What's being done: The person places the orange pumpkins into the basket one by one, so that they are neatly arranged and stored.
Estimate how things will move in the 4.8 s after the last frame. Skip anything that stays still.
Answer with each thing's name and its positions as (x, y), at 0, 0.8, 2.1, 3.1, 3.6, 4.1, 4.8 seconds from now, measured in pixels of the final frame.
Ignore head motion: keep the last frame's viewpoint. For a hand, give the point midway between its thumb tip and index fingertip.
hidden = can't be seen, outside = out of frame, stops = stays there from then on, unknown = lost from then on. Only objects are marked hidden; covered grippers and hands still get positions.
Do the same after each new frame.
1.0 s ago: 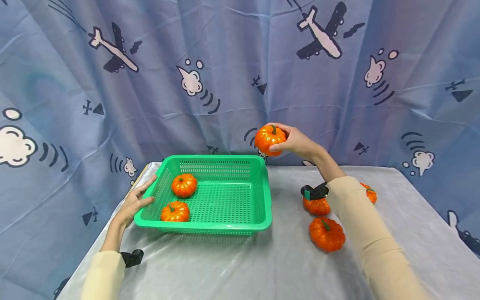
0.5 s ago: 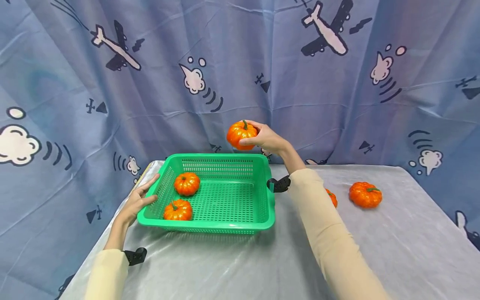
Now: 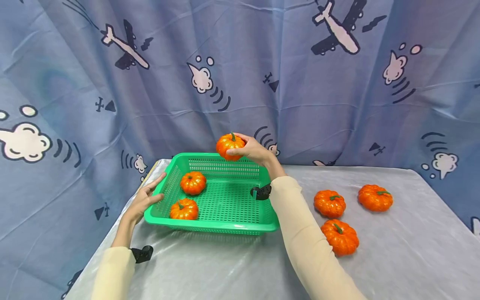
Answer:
orange pumpkin: (231, 148) (224, 172) (224, 186) stops
right hand: (237, 144) (227, 169) (228, 184) (233, 168) (259, 155) (337, 180) (395, 228)

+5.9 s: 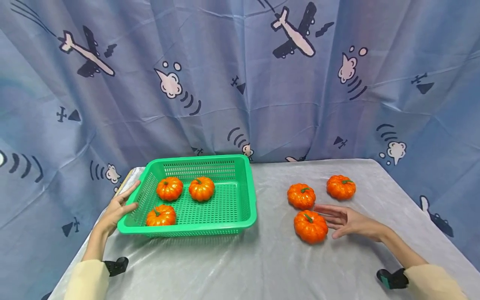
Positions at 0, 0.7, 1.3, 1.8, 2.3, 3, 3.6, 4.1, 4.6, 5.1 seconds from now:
orange pumpkin: (311, 227) (305, 227) (299, 209) (287, 194) (273, 184) (248, 181) (231, 185) (220, 190) (210, 196) (202, 202)
right hand: (331, 218) (310, 226) (301, 209) (290, 195) (275, 185) (251, 181) (234, 187) (223, 192) (213, 198) (206, 204)

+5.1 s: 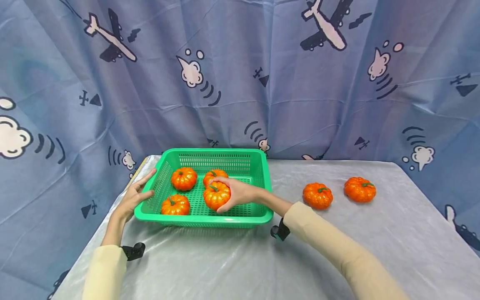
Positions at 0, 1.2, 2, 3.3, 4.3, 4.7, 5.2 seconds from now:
orange pumpkin: (217, 196) (215, 206) stops
right hand: (222, 198) (222, 206) (221, 206) (230, 196) (305, 181) (353, 186) (394, 195)

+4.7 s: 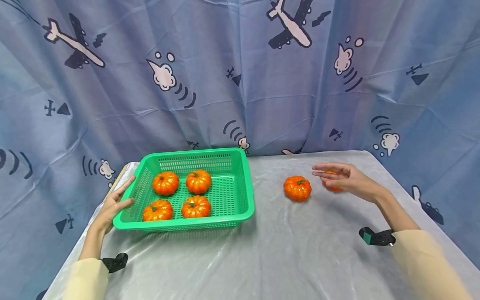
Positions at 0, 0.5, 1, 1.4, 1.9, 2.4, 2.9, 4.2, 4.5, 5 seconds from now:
orange pumpkin: (335, 180) (335, 180) (335, 180) (335, 180) (335, 180) (335, 180) (335, 180) (333, 165) (324, 159) (302, 153)
right hand: (328, 175) (365, 181) (379, 185) (381, 184) (368, 179) (357, 178) (348, 176) (335, 160) (325, 154) (303, 149)

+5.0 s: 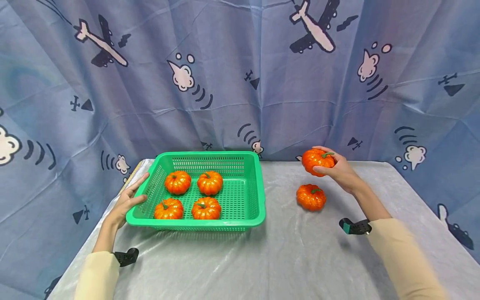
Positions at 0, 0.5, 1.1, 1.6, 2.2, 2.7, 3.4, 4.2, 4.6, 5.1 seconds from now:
orange pumpkin: (318, 162) (289, 158) (259, 161) (240, 161) (232, 167) (233, 174) (233, 181) stops
right hand: (319, 157) (291, 154) (262, 156) (243, 158) (233, 166) (234, 174) (233, 181) (242, 182) (245, 185) (249, 171)

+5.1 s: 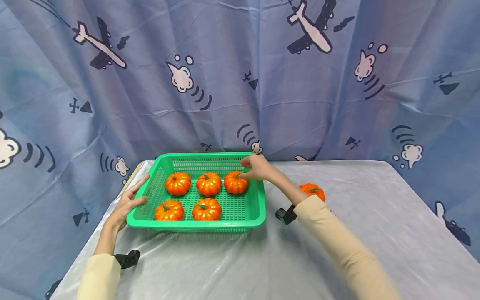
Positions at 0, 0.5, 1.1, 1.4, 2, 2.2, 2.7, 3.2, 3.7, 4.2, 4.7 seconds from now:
orange pumpkin: (311, 196) (311, 196) (311, 196) (311, 196) (311, 196) (311, 196) (311, 196) (297, 194) (295, 178) (278, 172) (240, 187)
right hand: (248, 171) (288, 172) (351, 191) (355, 192) (337, 188) (332, 187) (318, 186) (300, 193) (298, 178) (281, 172) (244, 187)

